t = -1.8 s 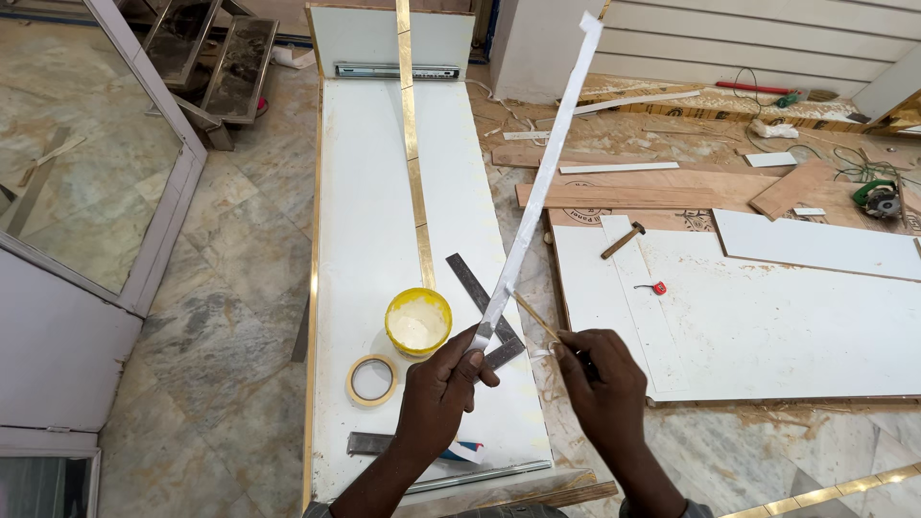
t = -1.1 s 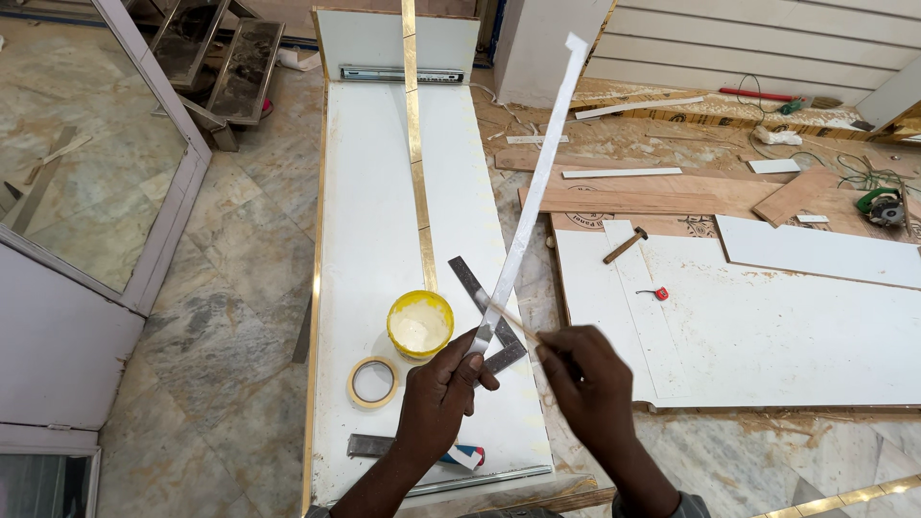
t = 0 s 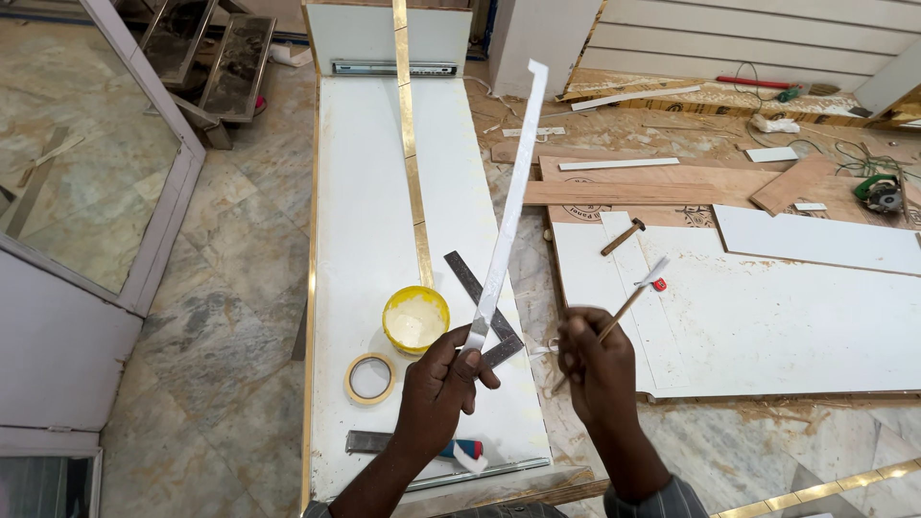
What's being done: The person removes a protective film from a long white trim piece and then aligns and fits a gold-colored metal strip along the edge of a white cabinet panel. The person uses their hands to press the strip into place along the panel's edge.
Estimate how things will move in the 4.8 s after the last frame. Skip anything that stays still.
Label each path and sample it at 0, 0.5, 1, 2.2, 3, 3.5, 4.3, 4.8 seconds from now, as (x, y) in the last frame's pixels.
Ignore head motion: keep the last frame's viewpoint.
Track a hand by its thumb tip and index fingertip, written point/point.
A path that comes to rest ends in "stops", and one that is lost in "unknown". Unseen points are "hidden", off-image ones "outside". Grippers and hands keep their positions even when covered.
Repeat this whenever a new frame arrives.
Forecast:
long white trim strip: (514, 204) (572, 217) (550, 221) (555, 203) (554, 204) (571, 208) (600, 241) (643, 226)
thin wooden applicator stick: (610, 325) (575, 298) (573, 287) (567, 291) (568, 303) (593, 314) (573, 299) (590, 302)
white protective film ribbon: (468, 458) (466, 474) (469, 474) (478, 467) (478, 461) (475, 474) (466, 477) (495, 478)
left hand: (473, 352)/(487, 335) (490, 375)/(504, 366) (484, 372)/(496, 352) (485, 368)/(496, 344) (487, 368)/(497, 344) (489, 366)/(505, 354) (497, 363)/(493, 364) (483, 398)/(476, 408)
right hand: (577, 322)/(568, 318) (565, 289)/(537, 283) (563, 293)/(562, 276) (574, 303)/(574, 296) (576, 314)/(580, 301) (583, 319)/(556, 307) (576, 303)/(551, 290) (616, 274)/(596, 261)

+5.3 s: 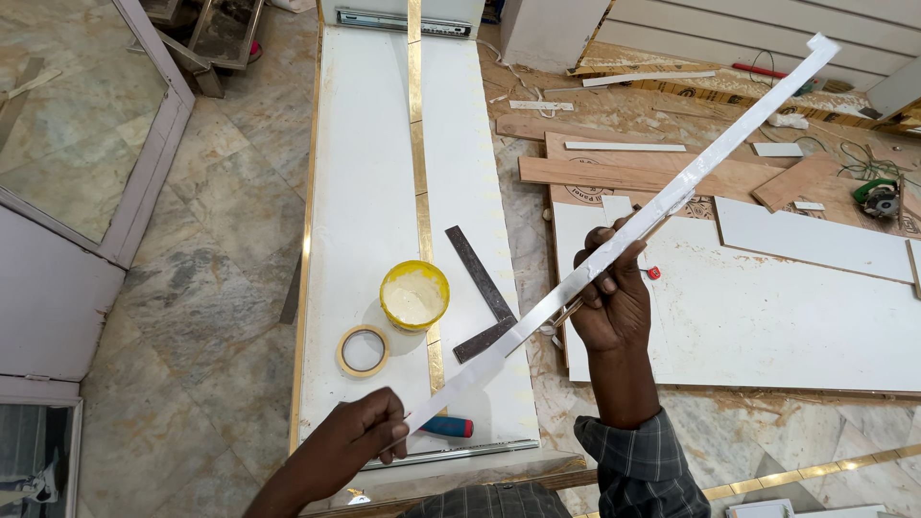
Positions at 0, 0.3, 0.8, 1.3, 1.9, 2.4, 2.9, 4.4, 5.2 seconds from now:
long white trim strip: (655, 211) (635, 209) (630, 188) (444, 193) (376, 249) (393, 247) (326, 254) (517, 459) (535, 465)
thin wooden applicator stick: (619, 260) (603, 262) (588, 261) (508, 279) (460, 311) (453, 303) (465, 299) outside outside
white protective film ribbon: (440, 399) (427, 411) (480, 419) (420, 418) (356, 417) (330, 458) (214, 508) outside hidden
left hand: (408, 423)/(393, 436) (388, 445)/(381, 433) (487, 359)/(506, 360) (383, 365)/(407, 356) (325, 415)/(350, 406) (287, 470)/(315, 453) outside outside outside
right hand: (643, 240)/(621, 225) (621, 244)/(598, 231) (603, 246)/(576, 231) (509, 283)/(501, 283) (456, 314)/(457, 314) (454, 302)/(454, 301) (459, 299)/(459, 298) outside outside

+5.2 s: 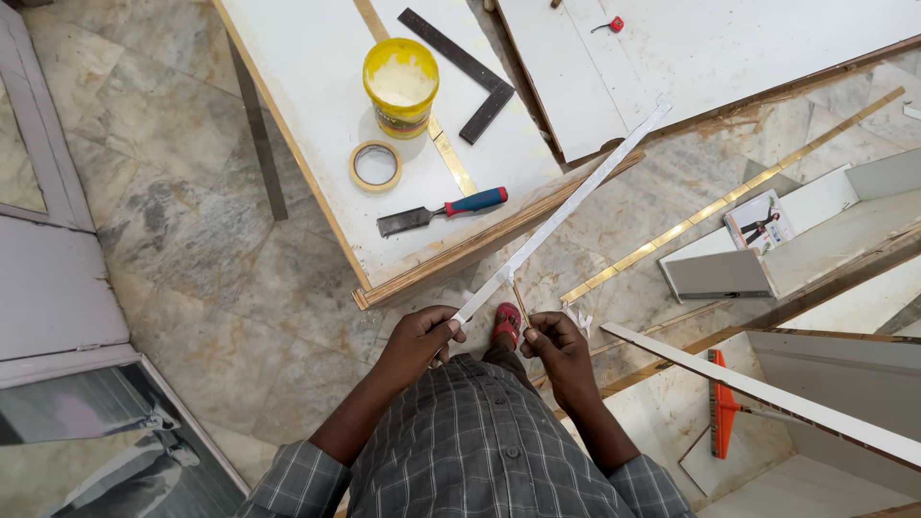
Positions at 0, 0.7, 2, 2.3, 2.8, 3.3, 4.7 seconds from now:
thin wooden applicator stick: (522, 309) (516, 316) (527, 311) (537, 318) (515, 312) (504, 318) (542, 309)
left hand: (453, 321)/(464, 320) (462, 319)/(474, 318) (456, 302)/(462, 311) stops
right hand: (532, 332)/(530, 321) (521, 335)/(523, 334) (539, 322)/(535, 325) (550, 328)/(544, 331) (516, 313)/(516, 308) (510, 336)/(515, 333) (558, 328)/(562, 321)

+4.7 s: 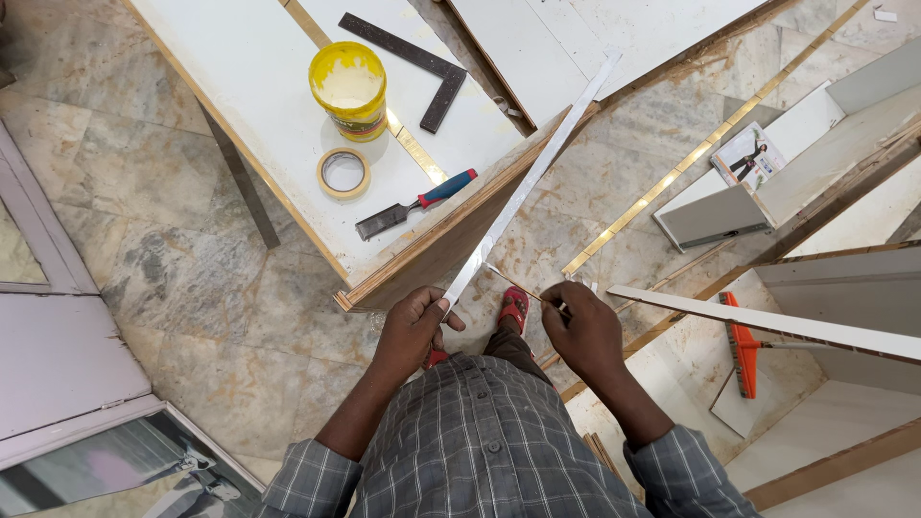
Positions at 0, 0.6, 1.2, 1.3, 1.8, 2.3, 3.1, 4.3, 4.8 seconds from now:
long white trim strip: (531, 180) (528, 179) (525, 179) (525, 180) (527, 178) (529, 176) (528, 180) (527, 177) (521, 202)
thin wooden applicator stick: (527, 291) (523, 262) (498, 294) (511, 306) (497, 316) (490, 310) (524, 309) (460, 274) (443, 296)
left hand: (443, 301)/(455, 306) (444, 305)/(455, 309) (444, 304)/(455, 309) (444, 304)/(455, 309) (443, 307)/(456, 306) (446, 307)/(453, 304) (445, 304)/(454, 302) (448, 306)/(460, 300) (427, 337)/(437, 326)
right hand: (545, 306)/(548, 298) (537, 278)/(539, 270) (511, 307)/(510, 299) (514, 299)/(512, 291) (507, 333)/(514, 327) (502, 325)/(504, 314) (518, 308)/(520, 299) (476, 291)/(455, 255) (462, 307)/(436, 277)

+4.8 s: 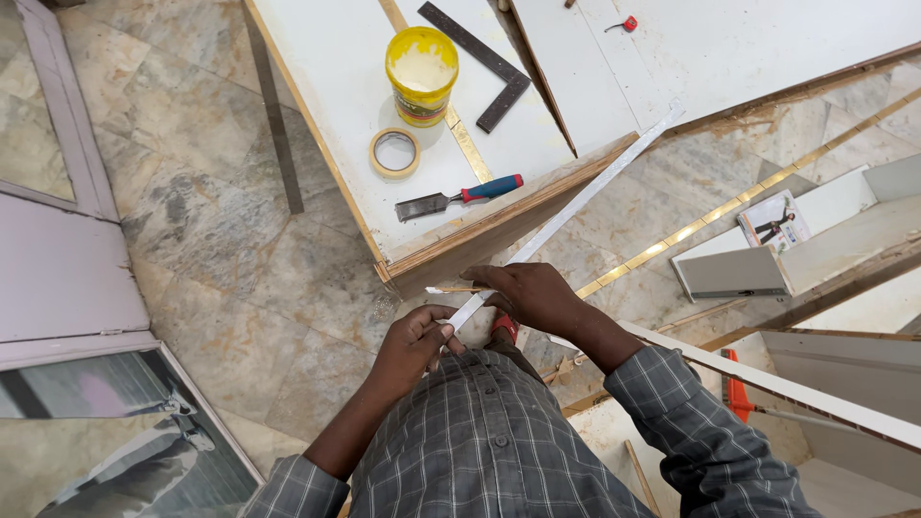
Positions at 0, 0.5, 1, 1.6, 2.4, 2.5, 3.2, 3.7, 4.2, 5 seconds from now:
long white trim strip: (567, 213) (544, 217) (556, 210) (565, 209) (571, 212) (571, 211) (573, 211) (579, 212) (567, 214) (564, 211)
thin wooden applicator stick: (472, 289) (454, 301) (462, 293) (466, 295) (471, 295) (472, 294) (476, 299) (523, 321) (506, 320) (499, 315)
left hand: (449, 326)/(459, 318) (424, 345)/(437, 332) (403, 362)/(414, 345) (458, 316)/(450, 314) (439, 304)/(457, 309) (442, 310)/(457, 309) (450, 314)/(459, 309) (453, 315)/(461, 310) (439, 312)/(447, 308) (432, 309)/(441, 305)
right hand: (488, 304)/(470, 269) (474, 316)/(448, 279) (482, 307)/(458, 271) (482, 306)/(460, 262) (485, 308)/(465, 264) (486, 308)/(467, 263) (488, 318)/(472, 267) (532, 334)/(528, 321) (512, 335)/(512, 323) (495, 327)/(498, 310)

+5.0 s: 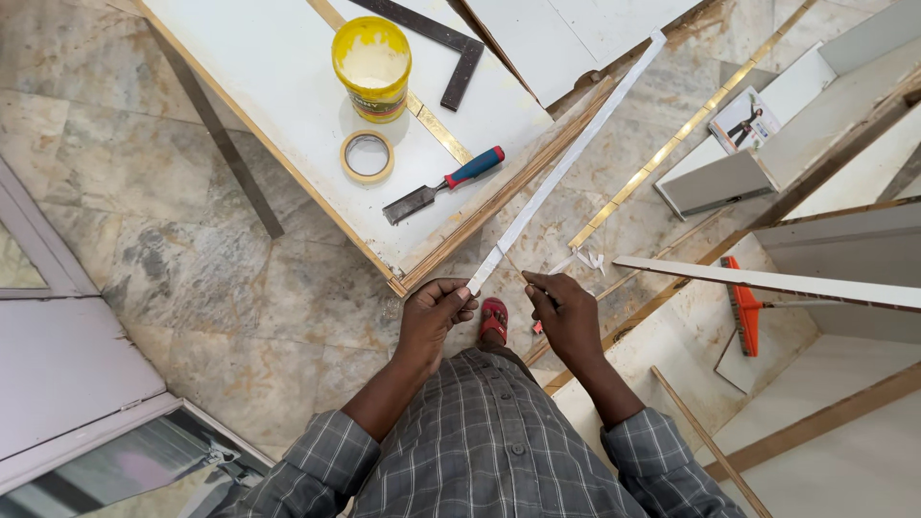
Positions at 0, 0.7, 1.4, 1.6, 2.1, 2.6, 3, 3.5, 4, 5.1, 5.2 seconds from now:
long white trim strip: (567, 161) (565, 159) (517, 218) (502, 247) (596, 226) (562, 216) (539, 204) (536, 209) (531, 206) (524, 213) (529, 214)
thin wooden applicator stick: (528, 279) (524, 314) (415, 103) (397, 34) outside outside outside outside outside (592, 4) (592, 6)
left hand: (461, 290)/(468, 285) (457, 288)/(466, 283) (460, 279)/(467, 275) (449, 288)/(458, 282) (468, 294)/(476, 290) (455, 289)/(462, 283) (429, 294)/(437, 287) (416, 299)/(425, 293) (413, 296)/(420, 290) (401, 299)/(407, 291) (402, 299)/(407, 292)
right hand: (528, 292)/(526, 274) (515, 318)/(516, 303) (412, 103)/(408, 104) (387, 20)/(393, 19) outside outside outside outside (638, 1)/outside (621, 12)/(623, 6) (621, 13)/(622, 7)

